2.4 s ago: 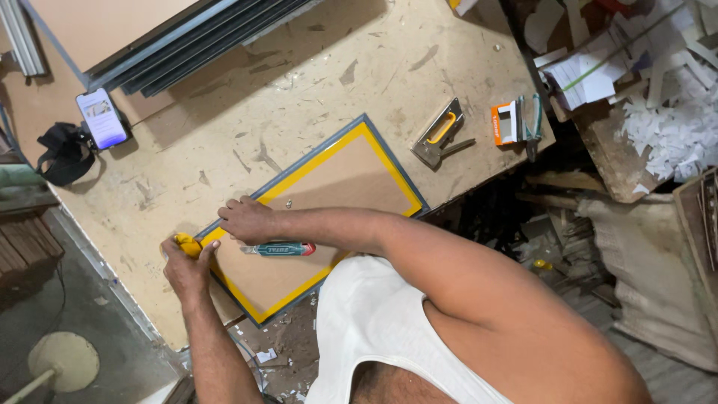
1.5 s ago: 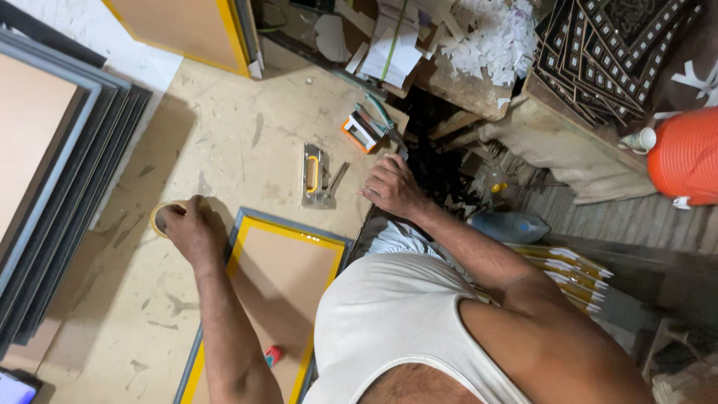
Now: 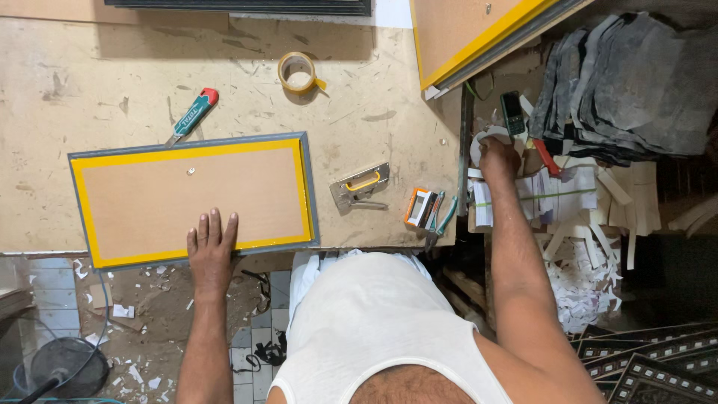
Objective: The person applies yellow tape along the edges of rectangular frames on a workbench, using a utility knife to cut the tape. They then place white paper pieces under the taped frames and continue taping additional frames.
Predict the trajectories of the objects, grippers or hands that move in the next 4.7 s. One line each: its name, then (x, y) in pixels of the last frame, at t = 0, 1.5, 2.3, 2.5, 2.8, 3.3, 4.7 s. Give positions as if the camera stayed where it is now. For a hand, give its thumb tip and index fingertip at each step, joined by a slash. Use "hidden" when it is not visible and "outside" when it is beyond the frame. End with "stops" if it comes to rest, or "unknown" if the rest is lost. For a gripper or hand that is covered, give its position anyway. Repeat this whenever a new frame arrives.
yellow-taped rectangular frame: (193, 202) (110, 166) (97, 191) (90, 204) (166, 218) (166, 211) (167, 217)
metal staple gun with yellow handle: (360, 187) (360, 187) (360, 187) (360, 187) (360, 187) (360, 187) (332, 203)
white paper corner piece: (488, 141) (280, 150) (274, 185) (268, 209) (289, 222) (301, 200) (302, 201)
left hand: (238, 249)/(235, 209) (269, 155)/(255, 131) (265, 198)/(265, 175) (196, 224)/(180, 184) (189, 258)/(191, 237) (303, 222)/(301, 192) (285, 214)/(265, 172)
right hand: (480, 139)/(479, 132) (301, 163)/(310, 158) (271, 195)/(283, 180) (273, 219)/(288, 204) (304, 228)/(300, 223) (313, 209)/(304, 202) (329, 210)/(349, 208)

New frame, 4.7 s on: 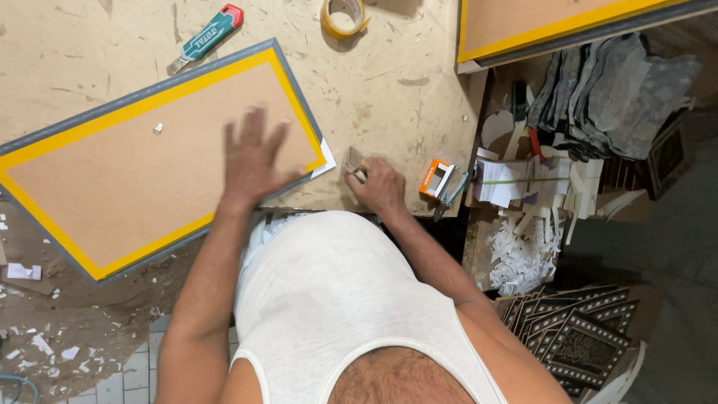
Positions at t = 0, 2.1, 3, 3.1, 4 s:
yellow-taped rectangular frame: (163, 160) hidden (411, 305) (411, 307) outside
metal staple gun with yellow handle: (358, 166) (416, 166) stops
white paper corner piece: (496, 127) (492, 123) (478, 155) (404, 138) (439, 250)
right hand: (346, 173)/(365, 172) (471, 130)/(484, 125) (501, 162)/(514, 140) (450, 156)/(472, 135) (422, 260)/(439, 225)

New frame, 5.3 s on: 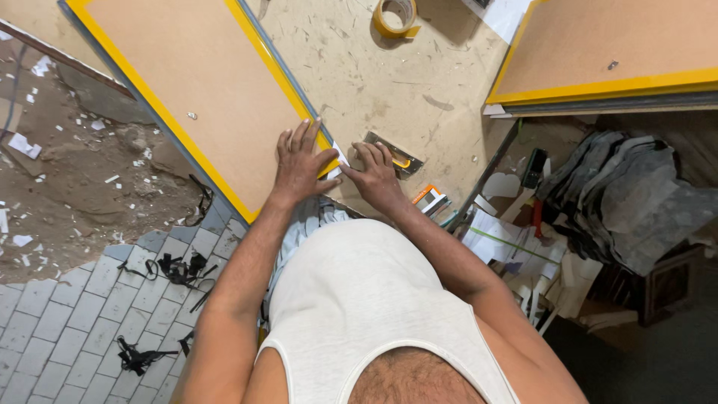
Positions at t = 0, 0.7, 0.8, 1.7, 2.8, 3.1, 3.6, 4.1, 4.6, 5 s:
yellow-taped rectangular frame: (208, 84) (217, 105) (217, 105) (195, 75) (174, 84) (165, 81) (156, 74) (154, 72) (149, 79) (153, 66)
metal staple gun with yellow handle: (393, 156) (355, 175) (354, 174) (372, 162) (401, 148) stops
white paper corner piece: (501, 186) (501, 186) (501, 186) (501, 186) (498, 184) (498, 183) (498, 181) (501, 182) (493, 92) outside
left hand: (336, 183)/(335, 153) (339, 175)/(335, 160) (340, 176)/(335, 160) (298, 160)/(272, 128) (239, 98)/(217, 100) (248, 90)/(224, 90) (247, 93)/(223, 90) (258, 88)/(236, 88) (355, 164)/(355, 146) (365, 142)/(364, 127)
right hand: (354, 177)/(347, 162) (356, 186)/(368, 182) (355, 187)/(368, 182) (360, 176)/(382, 168) (513, 174)/(532, 171) (496, 179)/(507, 191) (477, 183)/(496, 185) (498, 180)/(494, 182) (517, 116)/(521, 121) (518, 60)/(528, 57)

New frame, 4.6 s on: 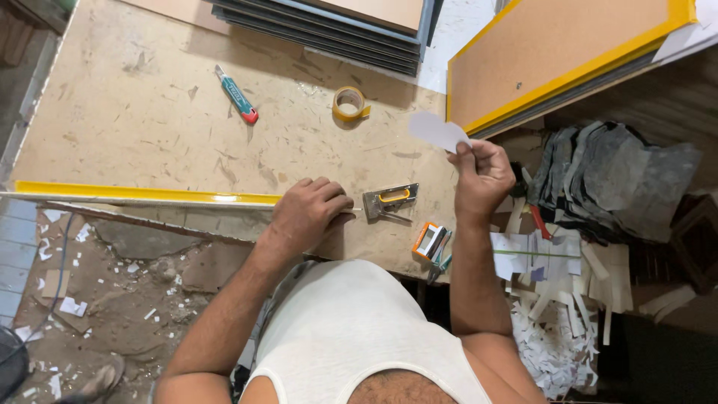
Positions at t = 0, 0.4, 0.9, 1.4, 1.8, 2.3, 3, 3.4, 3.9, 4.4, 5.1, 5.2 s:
yellow-taped rectangular frame: (179, 202) (181, 193) (208, 187) (186, 189) (197, 177) (211, 166) (211, 160) (195, 177) (184, 208) (219, 211) stops
white paper corner piece: (438, 131) (410, 66) (405, 104) (431, 92) (411, 73) (356, 180) (355, 169) (352, 187) (336, 229) (336, 214) stops
left hand: (349, 219)/(344, 205) (351, 200)/(347, 189) (354, 193)/(353, 179) (346, 195)/(346, 182) (339, 193)/(342, 176) (342, 187)/(338, 162) (334, 174)/(341, 158) (339, 201)/(342, 183) (220, 230)/(223, 211) (267, 246)/(279, 215) (342, 226)/(341, 211) (342, 227)/(341, 211)
right hand: (463, 142)/(469, 145) (431, 105)/(439, 101) (417, 133)/(424, 129) (430, 129)/(443, 122) (421, 108)/(429, 100) (367, 196)/(375, 192) (352, 185)/(366, 178) (342, 199)/(355, 192) (340, 243)/(351, 229) (344, 223)/(340, 220) (353, 228)/(351, 209) (362, 227)/(370, 199)

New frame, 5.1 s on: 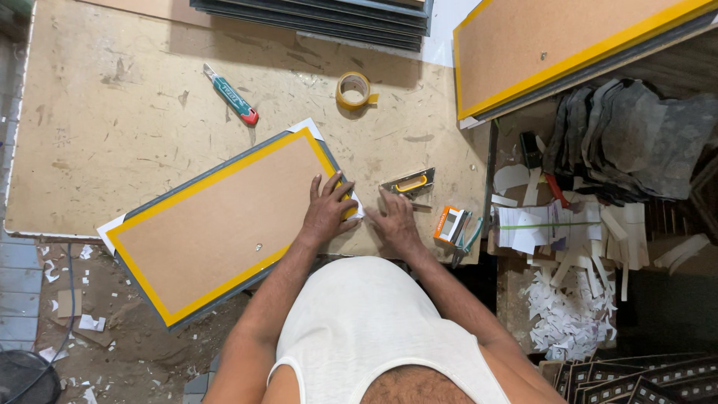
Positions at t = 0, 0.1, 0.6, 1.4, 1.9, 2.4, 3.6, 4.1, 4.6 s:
yellow-taped rectangular frame: (230, 224) (231, 224) (228, 223) (223, 219) (224, 222) (234, 218) (263, 237) (268, 224) (317, 206)
metal staple gun with yellow handle: (408, 185) (406, 187) (391, 207) (372, 221) (370, 219) (411, 203) stops
white paper corner piece: (357, 209) (359, 209) (359, 209) (358, 208) (356, 208) (356, 211) (352, 191) (358, 188) (401, 187)
left hand: (360, 221)/(357, 205) (360, 222)/(357, 206) (359, 221)/(356, 206) (357, 222)/(355, 211) (356, 224)/(355, 200) (158, 276)/(114, 282) (234, 262)/(211, 253) (231, 258)/(204, 254) (297, 233)/(282, 220)
right hand: (372, 221)/(368, 203) (381, 219)/(387, 190) (390, 223)/(399, 209) (366, 230)/(382, 230) (361, 224)/(376, 222) (358, 224)/(362, 201) (484, 181)/(498, 171) (494, 180)/(500, 179) (497, 179)/(496, 178)

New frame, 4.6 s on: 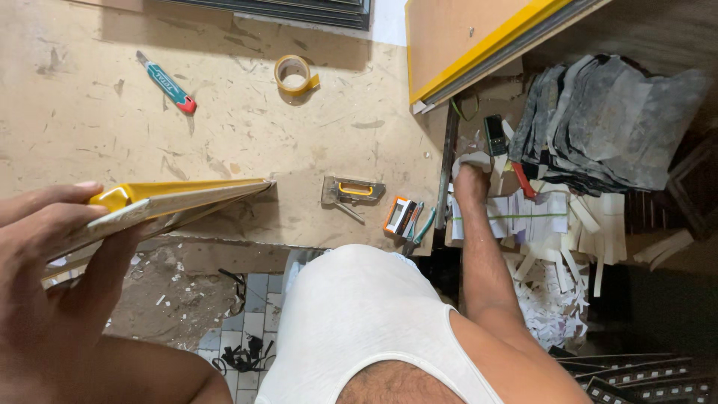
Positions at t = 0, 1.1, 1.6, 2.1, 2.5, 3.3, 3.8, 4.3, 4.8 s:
yellow-taped rectangular frame: (157, 205) (62, 273) outside (114, 341) (176, 273) (198, 213) (201, 218) (199, 216) (186, 197)
metal staple gun with yellow handle: (352, 192) (352, 192) (352, 192) (352, 192) (352, 192) (337, 196) (325, 214) (319, 215) (314, 217)
white paper corner piece: hidden outside outside outside outside (258, 296) (260, 295) (259, 293) (251, 297)
white paper corner piece: (270, 183) hidden hidden (211, 235) (152, 162) hidden hidden hidden hidden
white paper corner piece: (472, 163) (185, 178) (171, 210) (250, 352) (294, 288) (307, 206) stops
left hand: (137, 233)/(91, 223) (164, 226)/(79, 203) (159, 233)/(110, 223) (234, 378)/(221, 353) (232, 351)/(222, 300) (317, 219)/(305, 207) (317, 216)/(306, 207) (315, 217)/(306, 206) (310, 219)/(298, 202)
right hand: (459, 166)/(459, 165) (249, 173)/(262, 153) (236, 190)/(253, 170) (258, 371)/(263, 319) (304, 276)/(307, 272) (350, 214)/(347, 189) (331, 221)/(347, 212) (321, 221)/(335, 212) (314, 223)/(328, 212)

